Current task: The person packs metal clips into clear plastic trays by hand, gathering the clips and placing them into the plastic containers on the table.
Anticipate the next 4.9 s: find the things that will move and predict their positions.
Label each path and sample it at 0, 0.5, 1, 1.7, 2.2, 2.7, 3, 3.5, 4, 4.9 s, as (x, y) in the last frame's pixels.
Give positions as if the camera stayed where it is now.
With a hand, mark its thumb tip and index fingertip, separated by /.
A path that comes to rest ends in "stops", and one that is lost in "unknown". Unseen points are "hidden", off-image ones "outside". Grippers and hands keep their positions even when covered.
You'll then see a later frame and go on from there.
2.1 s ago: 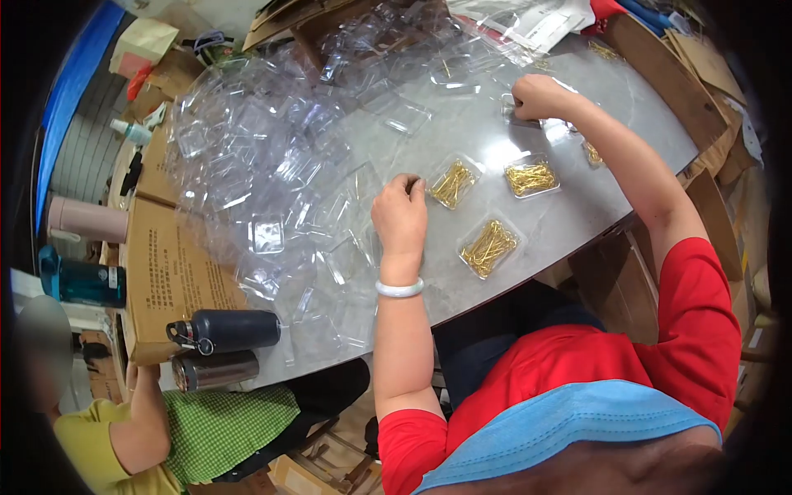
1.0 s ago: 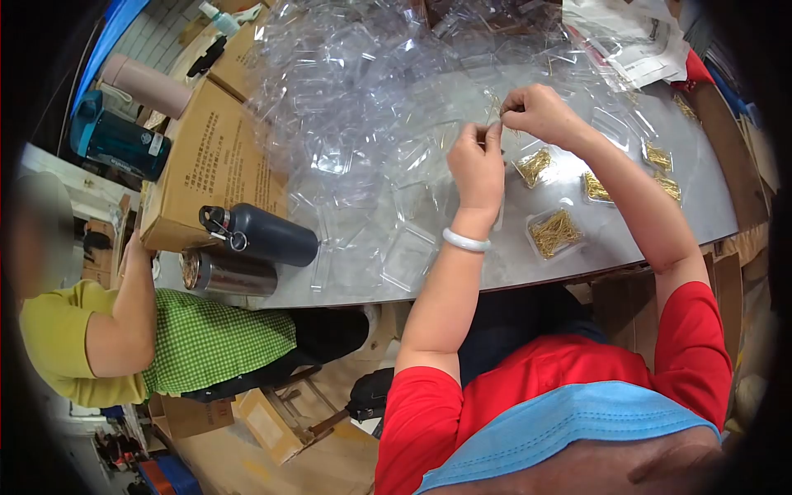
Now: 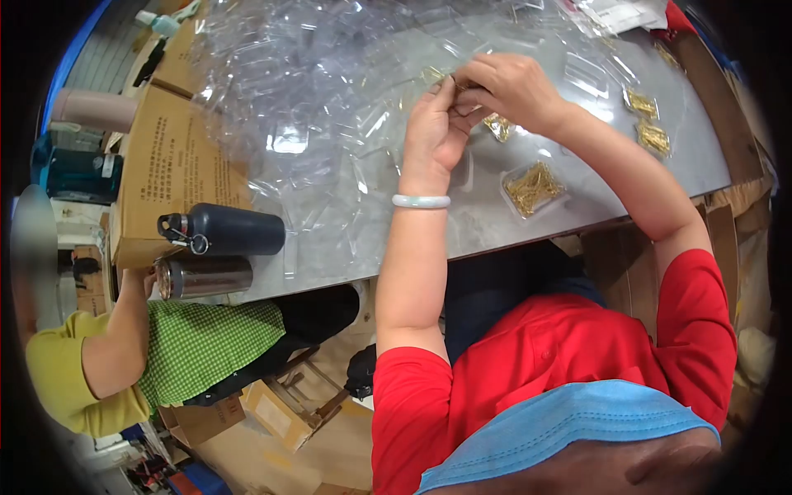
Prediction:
small bunch of gold metal clips: (437, 79) (463, 84) (468, 102) (494, 114) (502, 90) (549, 153) (544, 172) (544, 174) hidden hidden
left hand: (447, 77)/(468, 75) (480, 89)/(488, 93) (464, 81)/(484, 84) (491, 93)/(515, 101) (490, 96)/(497, 101) (499, 84)/(503, 89) (501, 130)/(495, 120) (517, 225)/(516, 199) (565, 234)/(530, 180) (555, 233)/(530, 183)
right hand: (468, 96)/(461, 77) (472, 79)/(452, 69) (482, 80)/(470, 69) (495, 83)/(493, 78) (504, 69)/(507, 76) (560, 131)/(560, 135) (550, 158)/(551, 157) (551, 162)/(551, 160) (546, 169)/(549, 161) (551, 162)/(546, 148)

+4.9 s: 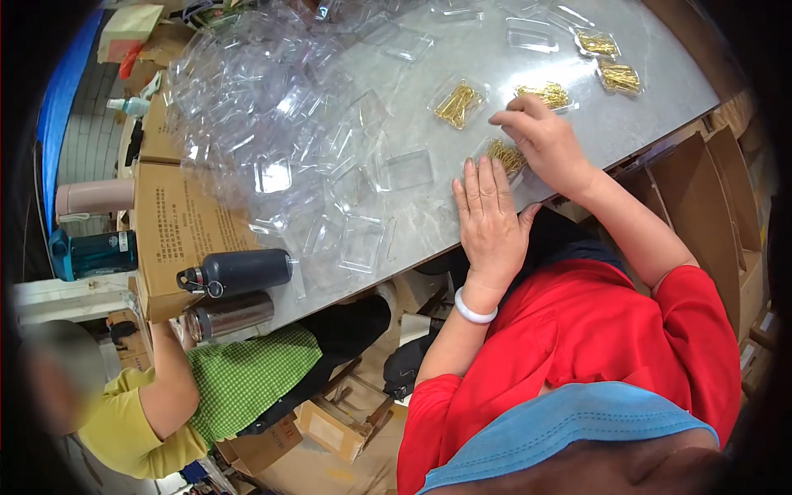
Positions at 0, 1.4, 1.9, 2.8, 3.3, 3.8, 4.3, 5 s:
left hand: (536, 204)/(494, 162) (539, 209)/(480, 149) (367, 251)/(379, 174) (356, 228)/(391, 171) (353, 233)/(379, 167) (349, 237)/(378, 179) (350, 232)/(381, 172) (354, 227)/(389, 171)
right hand: (511, 135)/(501, 123) (526, 163)/(509, 133) (562, 132)/(537, 103) (571, 118)/(561, 140) (625, 83)/(564, 70) (576, 88)/(566, 54) (578, 57)/(574, 41) (642, 53)/(638, 40)

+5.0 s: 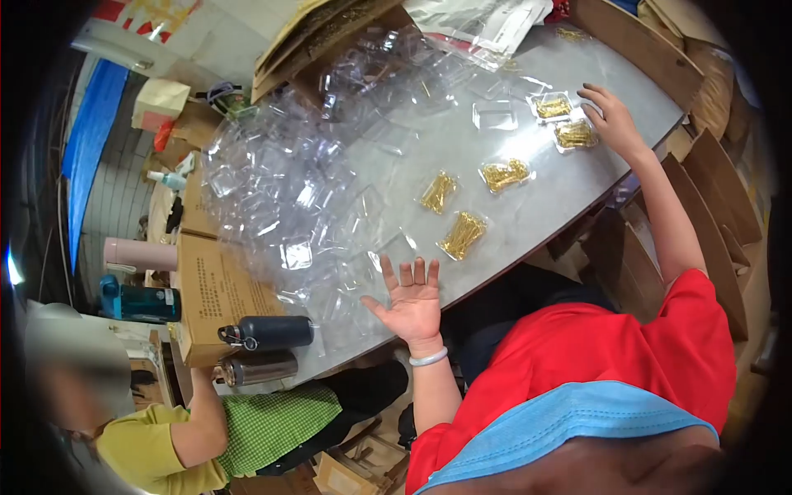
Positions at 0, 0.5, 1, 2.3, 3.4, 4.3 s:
clear plastic tray: (532, 84) hidden hidden (580, 75) (462, 232) (490, 208)
left hand: (359, 298)/(381, 256) (360, 299)/(385, 255) (360, 296)/(385, 255) (363, 296)/(387, 254) (433, 232)/(440, 213) (460, 209)/(469, 191)
right hand: (586, 106)/(583, 93) (521, 55)/(519, 50) (498, 51)/(501, 50) (588, 74)/(586, 71) (504, 217)/(484, 201) (497, 175)/(491, 168)

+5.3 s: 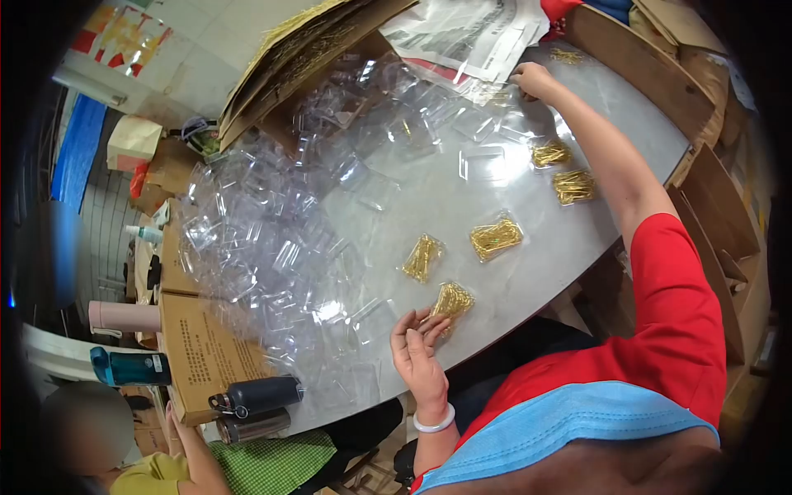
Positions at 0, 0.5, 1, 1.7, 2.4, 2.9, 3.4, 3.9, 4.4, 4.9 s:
clear plastic tray: (436, 318) (432, 317) (420, 298) (440, 322) (443, 323) (438, 322) (437, 323) (437, 320) (432, 324) (433, 329)
clear plastic tray with a few gold clips: (499, 95) (488, 92) (417, 261) (428, 303) (429, 306) (428, 308) (425, 310) (424, 309) hidden hidden
left hand: (408, 329)/(413, 311) (418, 322)/(418, 304) (387, 295)/(385, 267) (396, 314)/(404, 291) (403, 315)/(408, 295) (404, 314)/(407, 294) (404, 316)/(409, 296) (409, 317)/(409, 296) (405, 331)/(395, 306) (411, 335)/(401, 310)
right hand: (512, 78)/(512, 80) (501, 79)/(499, 80) (431, 247)/(434, 246) (444, 288)/(418, 290) (437, 309)/(417, 307) (451, 299)/(436, 312) (443, 310)/(436, 308) (426, 305)/(418, 294) (462, 294)/(450, 285) (440, 300)/(436, 295)

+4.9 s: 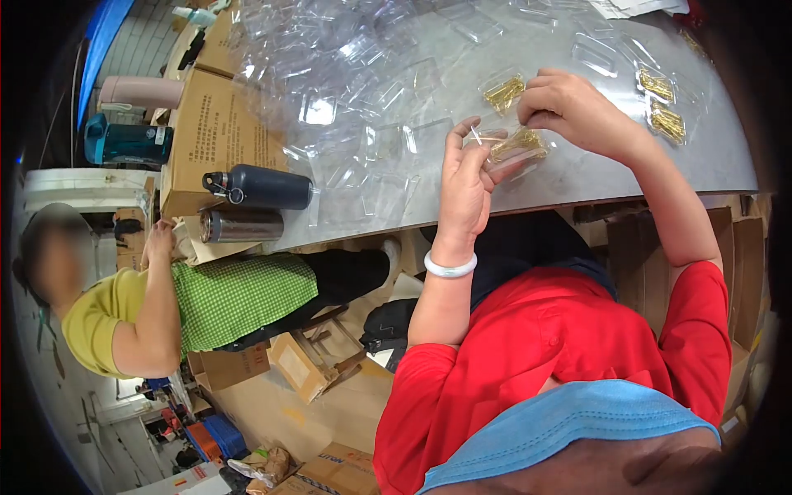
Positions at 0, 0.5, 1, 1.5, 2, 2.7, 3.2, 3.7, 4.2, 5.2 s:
clear plastic tray: (510, 151) (502, 157) (495, 150) (520, 131) (514, 129) (507, 142) (528, 141) (518, 147) (525, 146) (665, 52)
clear plastic tray with a few gold clips: hidden hidden (529, 97) (616, 40) (635, 49) (632, 51) hidden hidden hidden hidden
left hand: (487, 144)/(482, 118) (495, 145)/(489, 117) (489, 136)/(491, 115) (526, 123)/(520, 100) (517, 107)/(513, 87) (509, 122)/(501, 101) (504, 130)/(507, 110) (474, 138)/(489, 121) (504, 134)/(498, 118) (457, 160)/(447, 129)
right hand: (534, 121)/(531, 115) (516, 143)/(511, 132) (539, 110)/(532, 95) (619, 37)/(612, 30) (647, 53)/(642, 39) (660, 56)/(664, 55) (568, 94)/(567, 79) (521, 101)/(523, 91) (540, 107)/(538, 114) (680, 37)/(678, 37)

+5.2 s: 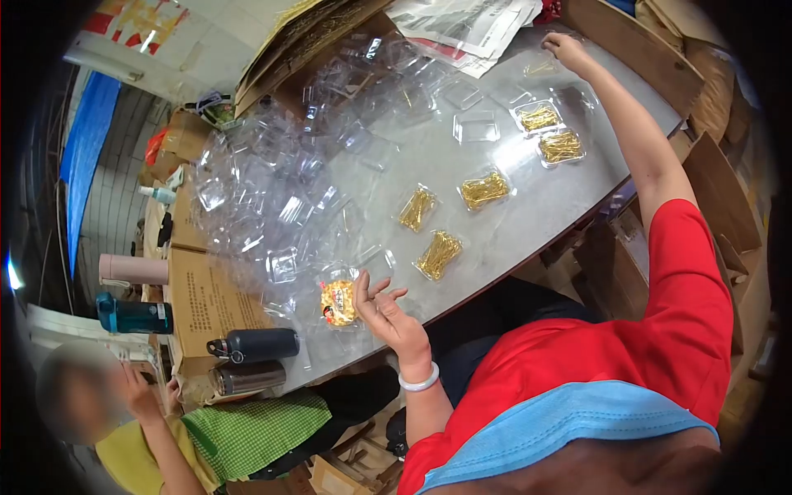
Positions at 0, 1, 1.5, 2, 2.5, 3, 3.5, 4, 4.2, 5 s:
left hand: (377, 296)/(365, 273) (405, 343)/(390, 335) (392, 383)/(386, 385) outside outside outside outside outside (419, 460)/(407, 456) (346, 280)/(335, 275)
right hand: (543, 44)/(542, 44) (613, 118)/(612, 104) (614, 130)/(612, 114) outside outside outside outside (552, 370)/(550, 368) (552, 314)/(554, 295) (541, 285)/(538, 268)

